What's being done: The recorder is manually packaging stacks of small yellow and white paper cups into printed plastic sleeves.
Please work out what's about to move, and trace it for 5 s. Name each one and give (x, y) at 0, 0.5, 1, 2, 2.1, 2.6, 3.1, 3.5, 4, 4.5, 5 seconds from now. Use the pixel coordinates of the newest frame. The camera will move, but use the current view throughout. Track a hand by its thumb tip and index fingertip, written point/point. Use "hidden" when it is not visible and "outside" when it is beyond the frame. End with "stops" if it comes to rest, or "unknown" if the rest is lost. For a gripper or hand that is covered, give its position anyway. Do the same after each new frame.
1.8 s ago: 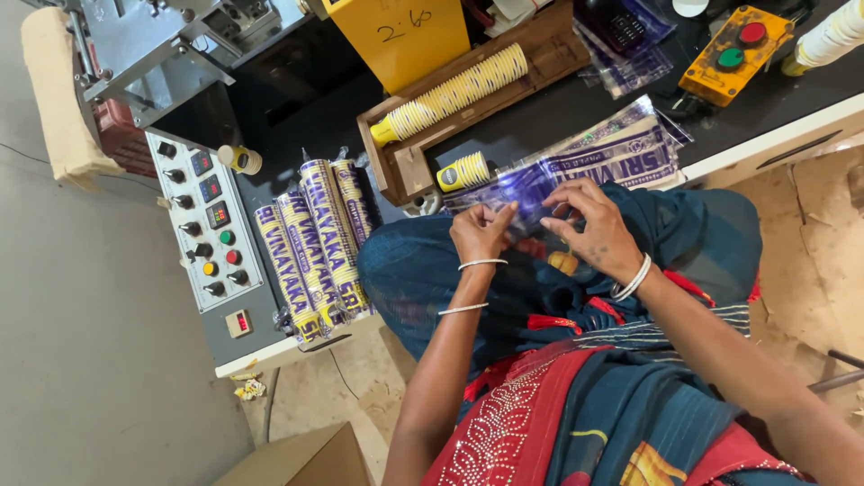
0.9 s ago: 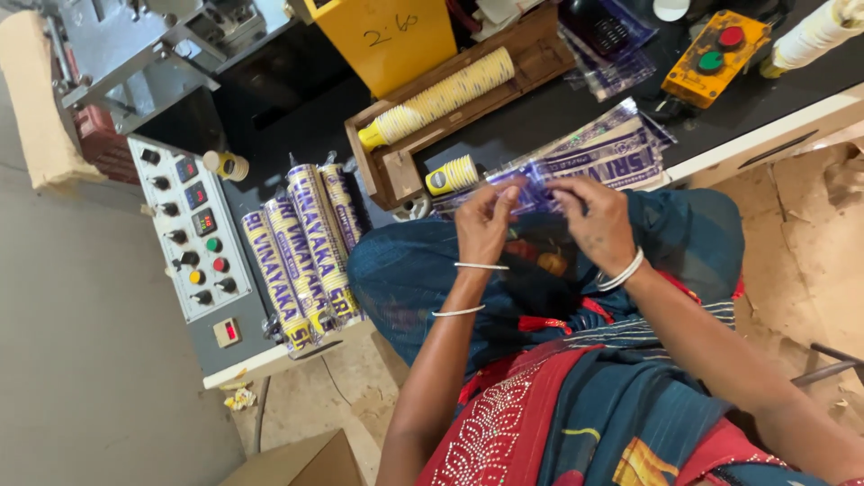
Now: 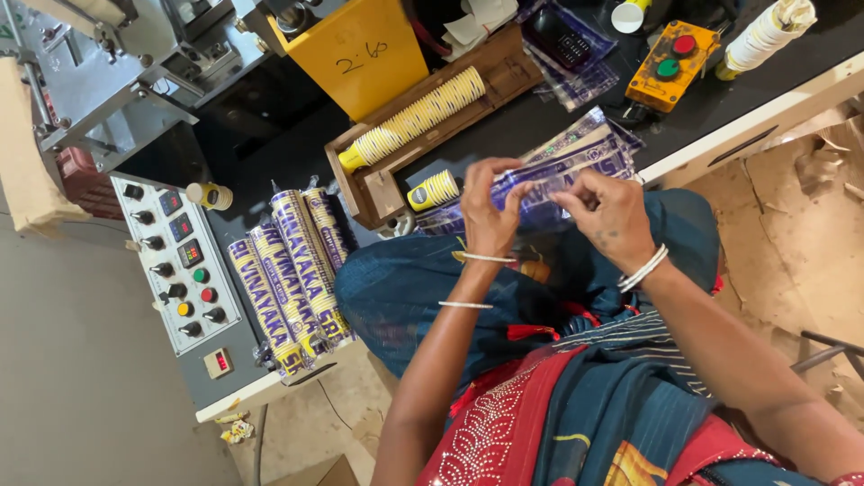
long stack of yellow paper cups: (414, 117) (414, 117) (414, 117) (414, 117) (414, 117) (503, 180) (589, 261) (616, 290) (611, 276) (550, 279) (545, 114)
purple printed plastic sleeve: (540, 203) (526, 212) (518, 208) (438, 197) (434, 200) (450, 193) (504, 208) (589, 165) (575, 149) (541, 261) (533, 131)
left hand: (530, 184)/(517, 176) (520, 201)/(515, 194) (512, 196)/(509, 189) (392, 165)/(388, 170) (380, 159)/(373, 164) (426, 163)/(418, 162) (475, 161)/(480, 153) (587, 184)/(594, 175) (604, 214)/(601, 207) (561, 336)/(559, 335) (490, 60)/(494, 61)
right hand: (555, 195)/(562, 198) (534, 211)/(532, 203) (527, 196)/(523, 184) (475, 177)/(472, 175) (468, 137)/(465, 113) (537, 184)/(514, 178) (581, 219)/(537, 189) (593, 247)/(559, 201) (630, 201)/(633, 199) (614, 331)/(613, 331) (514, 224)/(505, 213)

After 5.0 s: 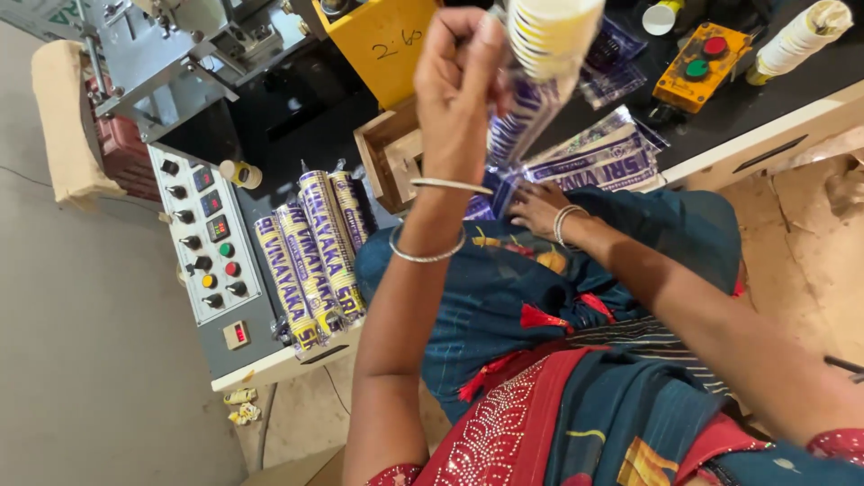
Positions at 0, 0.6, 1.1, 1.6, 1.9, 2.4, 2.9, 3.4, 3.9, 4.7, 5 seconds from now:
long stack of yellow paper cups: (537, 74) (558, 110) (573, 244) (598, 250) (674, 263) (715, 133) (677, 260) (713, 333) (645, 264) (585, 289) (617, 286)
purple printed plastic sleeve: (529, 101) (558, 126) (574, 243) (598, 251) (671, 271) (723, 126) (680, 264) (719, 340) (650, 258) (586, 292) (619, 289)
left hand: (491, 31)/(494, 34) (524, 52)/(515, 61) (552, 129)/(545, 123) (555, 150)/(564, 152) (604, 223)/(603, 189) (626, 274)/(636, 283) (634, 196)/(832, 194) (649, 297)/(706, 271) (635, 247)/(629, 273) (638, 219)/(652, 191) (621, 200)/(625, 195)
right hand: (517, 219)/(508, 209) (626, 152)/(667, 65) (670, 177)/(666, 169) (713, 176)/(695, 177) (676, 207)/(696, 176) (819, 116)/(801, 100) (784, 194)/(771, 188) (766, 334)/(770, 330) (736, 135)/(705, 129) (668, 193)/(673, 175) (643, 184)/(635, 165)

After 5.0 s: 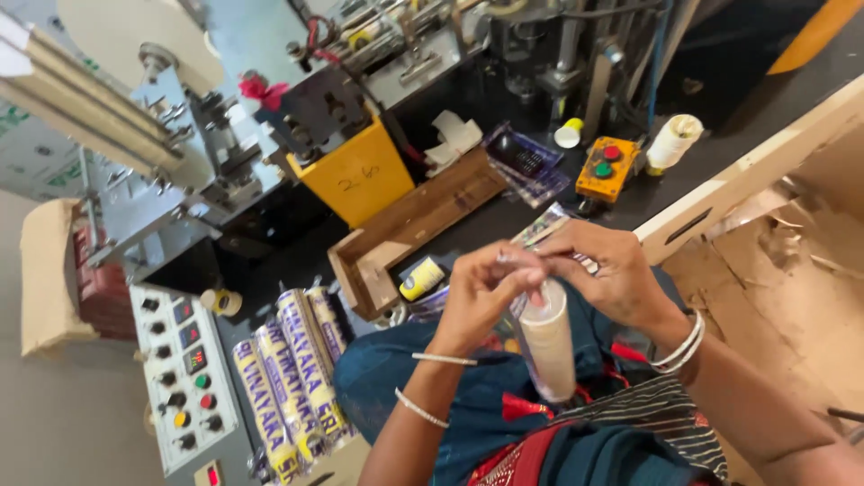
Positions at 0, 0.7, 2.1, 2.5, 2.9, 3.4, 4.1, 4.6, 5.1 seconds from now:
long stack of yellow paper cups: (545, 337) (528, 317) (264, 361) (273, 400) stops
purple printed plastic sleeve: (545, 337) (524, 317) (264, 361) (273, 400) stops
short stack of yellow paper cups: (421, 279) (421, 279) (399, 298) (389, 262) (385, 267) (349, 283) (349, 283) (349, 283) (354, 267)
long stack of yellow paper cups: outside outside outside outside outside outside (472, 82) (464, 144) (426, 225)
left hand: (538, 275)/(541, 271) (521, 288)/(505, 283) (299, 389)/(252, 389) (310, 373)/(283, 365) (379, 333)/(363, 318) (419, 280)/(425, 273) (427, 279)/(430, 274) (388, 255)/(391, 249) (377, 258)/(380, 256)
right hand: (551, 262)/(541, 249) (527, 318)/(519, 257) (419, 297)/(397, 276) (411, 273)/(391, 244) (380, 295)/(400, 265) (462, 92)/(474, 62) unknown

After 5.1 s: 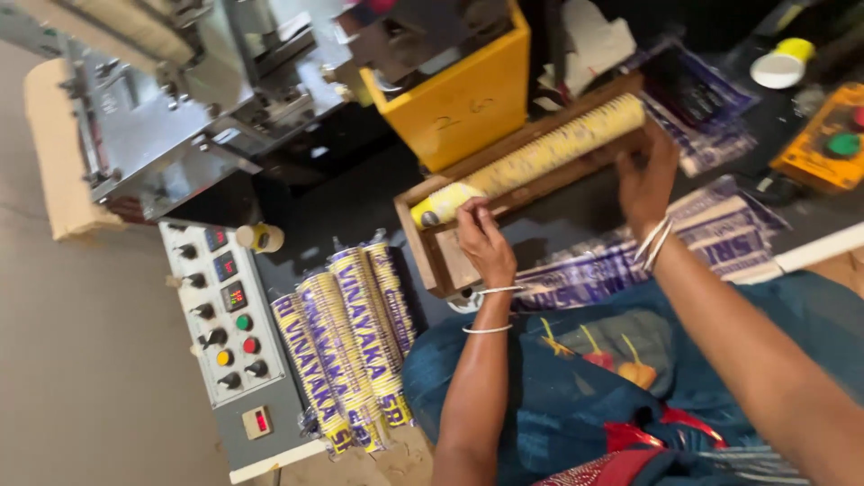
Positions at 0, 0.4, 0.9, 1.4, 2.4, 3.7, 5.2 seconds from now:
long stack of yellow paper cups: (547, 153) (505, 169) (498, 187) stops
short stack of yellow paper cups: hidden hidden (669, 156) (520, 248) stops
purple printed plastic sleeve: hidden hidden hidden (660, 261) (662, 267) (652, 291) (650, 319)
left hand: (482, 207)/(485, 203) (530, 191)/(556, 147) (569, 238)/(584, 213) (626, 310)/(641, 267) (633, 315)/(634, 271) (663, 285)/(659, 288) (704, 330)/(681, 335)
right hand: (615, 156)/(629, 132) (606, 145)/(614, 115) (645, 164)/(662, 154) (704, 272)/(715, 256) (720, 252)/(715, 247) (697, 292)/(684, 303) (715, 323)/(724, 305)

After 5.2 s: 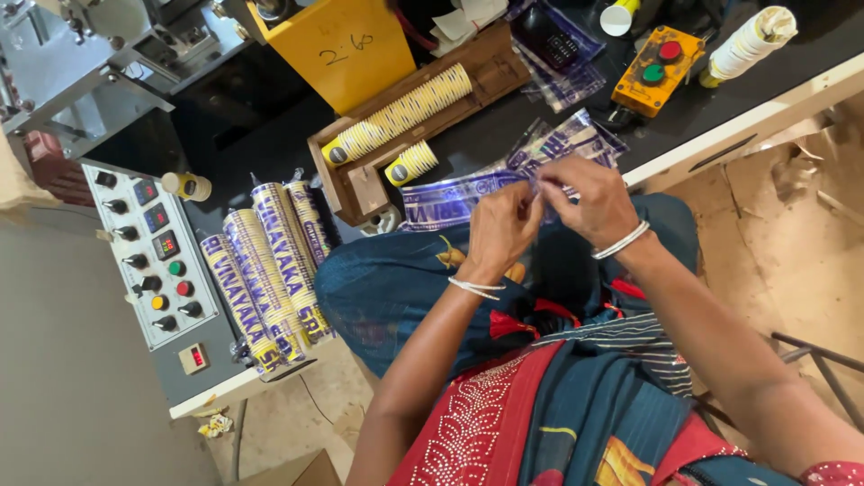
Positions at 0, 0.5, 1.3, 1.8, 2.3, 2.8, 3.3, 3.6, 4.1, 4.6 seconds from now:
long stack of yellow paper cups: (398, 116) (398, 116) (403, 129) (497, 231) (523, 274) (535, 296) (551, 291) (564, 253) (550, 221) (559, 255)
purple printed plastic sleeve: (499, 192) (510, 187) (442, 214) (439, 202) (455, 218) (515, 182) (540, 265) (548, 222) (546, 205) (554, 192)
left hand: (543, 197)/(528, 206) (529, 209)/(522, 207) (368, 169)/(361, 175) (441, 181)/(431, 176) (455, 175)/(455, 174) (547, 253)/(550, 240) (544, 369)/(549, 364) (563, 267)/(565, 270) (637, 299)/(646, 288) (578, 124)/(575, 125)
right hand: (546, 186)/(551, 169) (564, 170)/(562, 162) (460, 125)/(448, 80) (516, 219)/(500, 200) (523, 204)/(484, 207) (537, 200)/(529, 188) (579, 319)/(565, 306) (602, 293)/(609, 269) (588, 273)/(580, 256) (564, 301)/(570, 239)

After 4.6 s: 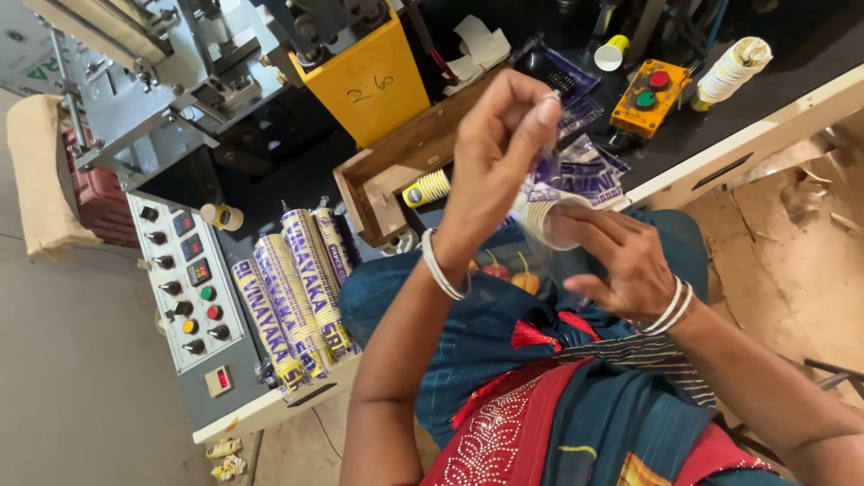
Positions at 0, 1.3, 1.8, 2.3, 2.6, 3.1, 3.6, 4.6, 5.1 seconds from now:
long stack of yellow paper cups: (547, 216) (540, 159) (484, 143) (454, 112) stops
purple printed plastic sleeve: (540, 169) (518, 193) (475, 183) (453, 200) (468, 274) (457, 291) (426, 269) (256, 333) (256, 333)
purple printed plastic sleeve: hidden hidden hidden (457, 69) (457, 69) (496, 159) (467, 171) (467, 171) (490, 161)
left hand: (553, 110)/(553, 114) (454, 209)/(453, 214) (429, 218)/(429, 215) (423, 223)/(432, 216) (438, 222)/(436, 207) (382, 245)/(394, 247) (357, 228)/(335, 222) (311, 207)/(300, 187) (473, 201)/(467, 174)
right hand: (561, 278)/(561, 221) (602, 130)/(596, 134) (536, 127)/(552, 106) (480, 166)/(490, 119) (479, 226)/(459, 203) (504, 186)/(484, 175) (448, 265)/(445, 261) (555, 157)/(560, 140) (512, 167)/(509, 154)

